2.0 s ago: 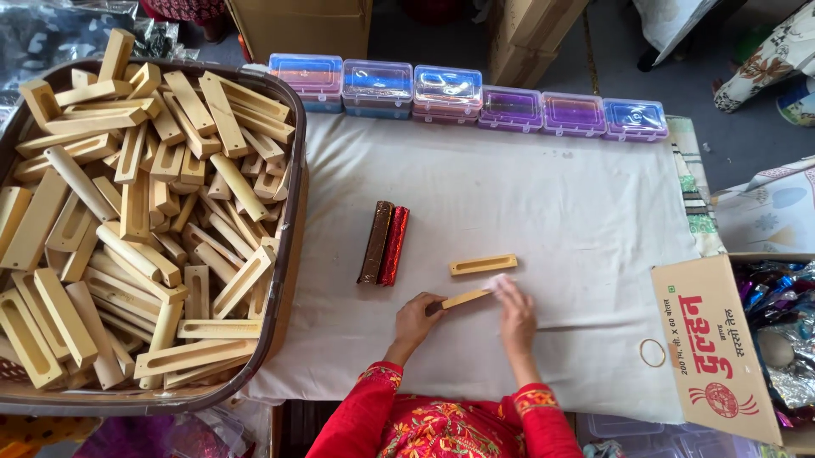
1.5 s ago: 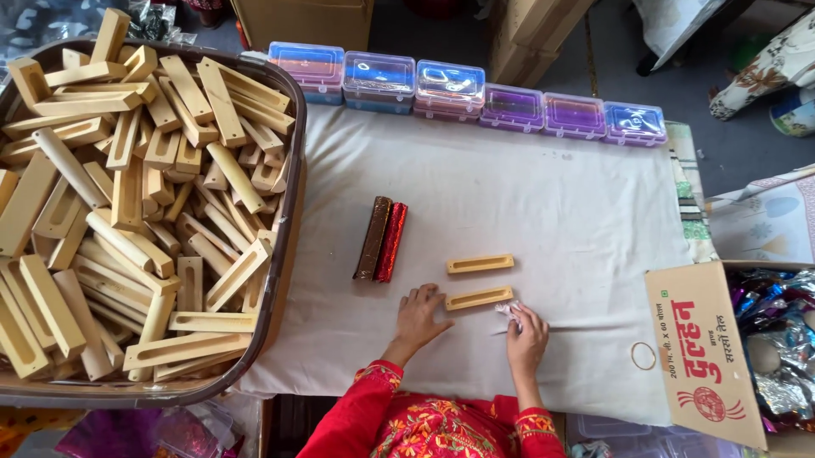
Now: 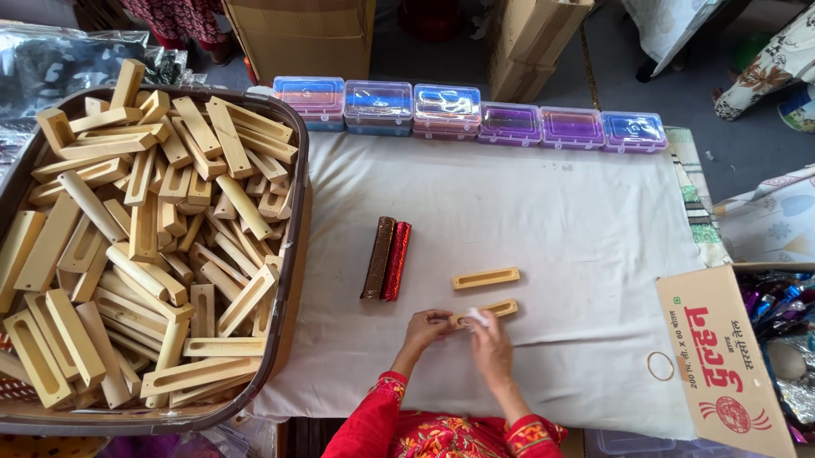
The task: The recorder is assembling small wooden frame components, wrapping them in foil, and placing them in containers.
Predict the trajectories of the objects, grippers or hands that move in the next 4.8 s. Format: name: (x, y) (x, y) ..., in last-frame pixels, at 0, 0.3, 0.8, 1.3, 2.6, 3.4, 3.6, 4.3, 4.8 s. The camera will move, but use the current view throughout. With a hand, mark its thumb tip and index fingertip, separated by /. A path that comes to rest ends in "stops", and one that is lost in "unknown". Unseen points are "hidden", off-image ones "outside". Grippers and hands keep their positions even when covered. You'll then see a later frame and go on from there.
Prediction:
small white-pink cloth: (478, 317) (489, 304) (496, 300) (497, 316) (508, 298) (467, 319) (507, 306) (451, 320) (471, 316)
right hand: (473, 330)/(469, 318) (490, 321)/(480, 306) (494, 323)/(489, 301) (501, 331)/(498, 315) (513, 319)/(501, 294) (469, 335)/(465, 320) (498, 319)/(493, 306) (467, 335)/(462, 316) (478, 334)/(470, 314)

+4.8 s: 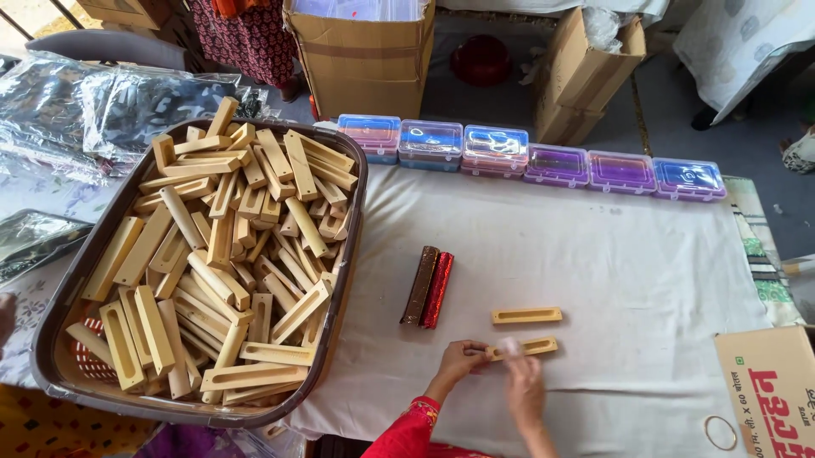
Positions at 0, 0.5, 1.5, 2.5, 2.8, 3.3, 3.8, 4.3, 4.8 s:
small white-pink cloth: (511, 347) (514, 347) (490, 351) (566, 339) (527, 340) (515, 345) (513, 356) (505, 351) (497, 353)
right hand: (517, 367)/(509, 344) (510, 364)/(506, 351) (508, 369)/(494, 352) (560, 355)/(560, 339) (537, 361)/(523, 341) (527, 361)/(515, 343) (521, 372)/(512, 358) (520, 366)/(512, 352) (511, 365)/(506, 358)

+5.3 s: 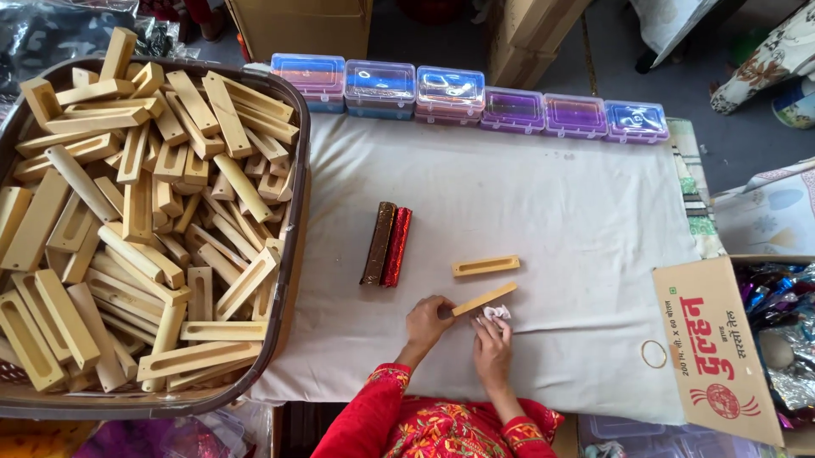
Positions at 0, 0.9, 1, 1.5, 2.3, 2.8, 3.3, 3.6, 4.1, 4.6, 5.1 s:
small white-pink cloth: (497, 313) (493, 305) (462, 315) (518, 306) (512, 296) (503, 303) (497, 306) (491, 301) (481, 321) (490, 304) (474, 315)
left hand: (453, 320)/(452, 310) (453, 325)/(450, 314) (453, 323)/(451, 314) (454, 318)/(447, 298) (461, 326)/(456, 308) (462, 318)/(459, 323) (458, 314)/(457, 325) (451, 310)/(456, 328) (453, 312)/(456, 315) (456, 315)/(457, 325) (458, 331)/(455, 314)
right hand: (481, 333)/(477, 321) (492, 323)/(488, 305) (474, 331)/(465, 314) (521, 314)/(524, 294) (505, 311)/(499, 286) (504, 322)/(498, 298) (502, 321)/(492, 297) (495, 324)/(479, 300) (480, 332)/(475, 317) (494, 326)/(484, 307) (478, 331)/(471, 313)

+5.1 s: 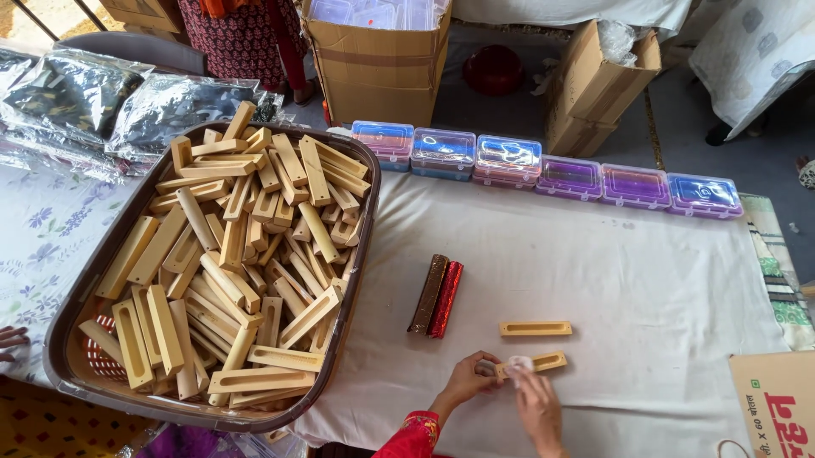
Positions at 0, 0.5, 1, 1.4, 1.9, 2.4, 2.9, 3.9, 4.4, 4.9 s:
small white-pink cloth: (518, 368) (507, 372) (504, 373) (532, 366) (542, 367) (557, 370) (549, 371) (520, 372) (513, 370) (547, 368)
left hand: (500, 382)/(498, 364) (499, 380)/(500, 362) (499, 379)/(500, 361) (498, 376)/(501, 360) (498, 374)/(500, 356) (498, 376)/(502, 360) (501, 376)/(505, 361) (497, 363)/(488, 377) (502, 386)/(500, 368) (504, 388)/(501, 368)
right hand: (521, 385)/(514, 365) (514, 382)/(512, 369) (511, 380)/(512, 368) (530, 380)/(528, 362) (536, 383)/(528, 360) (554, 386)/(546, 364) (551, 385)/(541, 363) (524, 397)/(512, 368) (518, 392)/(511, 364) (543, 389)/(537, 361)

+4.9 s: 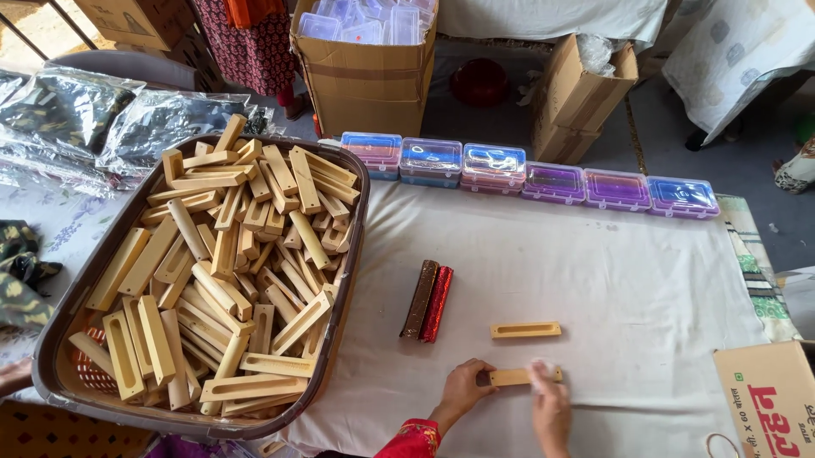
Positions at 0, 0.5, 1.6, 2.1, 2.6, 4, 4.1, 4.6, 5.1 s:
small white-pink cloth: (539, 370) (556, 370) (516, 364) (503, 373) (496, 378) (539, 366) (510, 370) (552, 363) (516, 365)
left hand: (497, 391)/(494, 371) (500, 390)/(494, 370) (494, 379)/(492, 387) (498, 394)/(490, 373) (495, 387)/(488, 374) (494, 368)/(494, 389) (493, 367)/(495, 389) (494, 369)/(494, 386) (493, 379)/(489, 347)
right hand: (535, 391)/(529, 363) (554, 391)/(546, 361) (526, 388)/(513, 363) (512, 394)/(506, 371) (505, 391)/(503, 372) (541, 390)/(534, 361) (520, 394)/(512, 366) (559, 384)/(552, 357) (523, 390)/(516, 369)

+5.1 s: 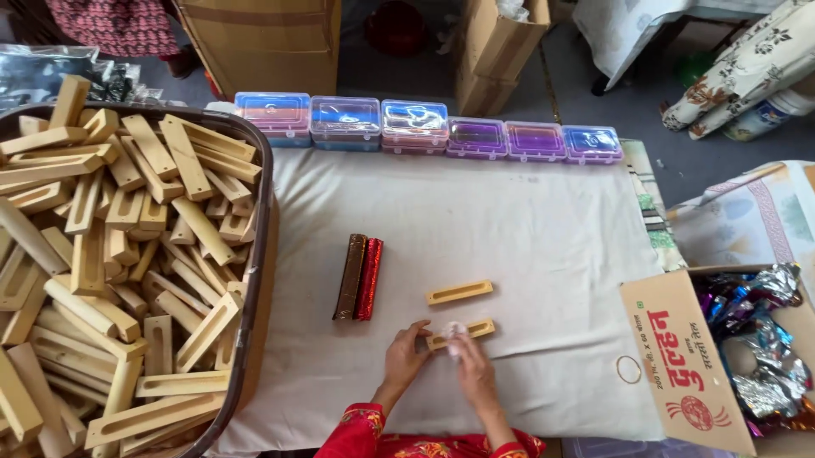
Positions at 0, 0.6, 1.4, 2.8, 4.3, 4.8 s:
slotted wooden block: (460, 335) (472, 338) (461, 338) (461, 334) (551, 321) (551, 321)
slotted wooden block: (460, 293) (460, 293) (460, 293) (460, 293) (471, 301) (468, 328)
small white-pink cloth: (455, 333) (446, 344) (467, 331) (481, 325) (520, 351) (467, 321)
left hand: (434, 351)/(427, 320) (442, 353)/(436, 327) (434, 348)/(435, 348) (433, 340)/(437, 358) (438, 316)/(439, 304) (437, 345)/(434, 334)
right hand: (463, 356)/(455, 338) (457, 353)/(451, 338) (471, 351)/(457, 330) (476, 349)/(472, 327) (514, 358)/(516, 346) (470, 340)/(462, 324)

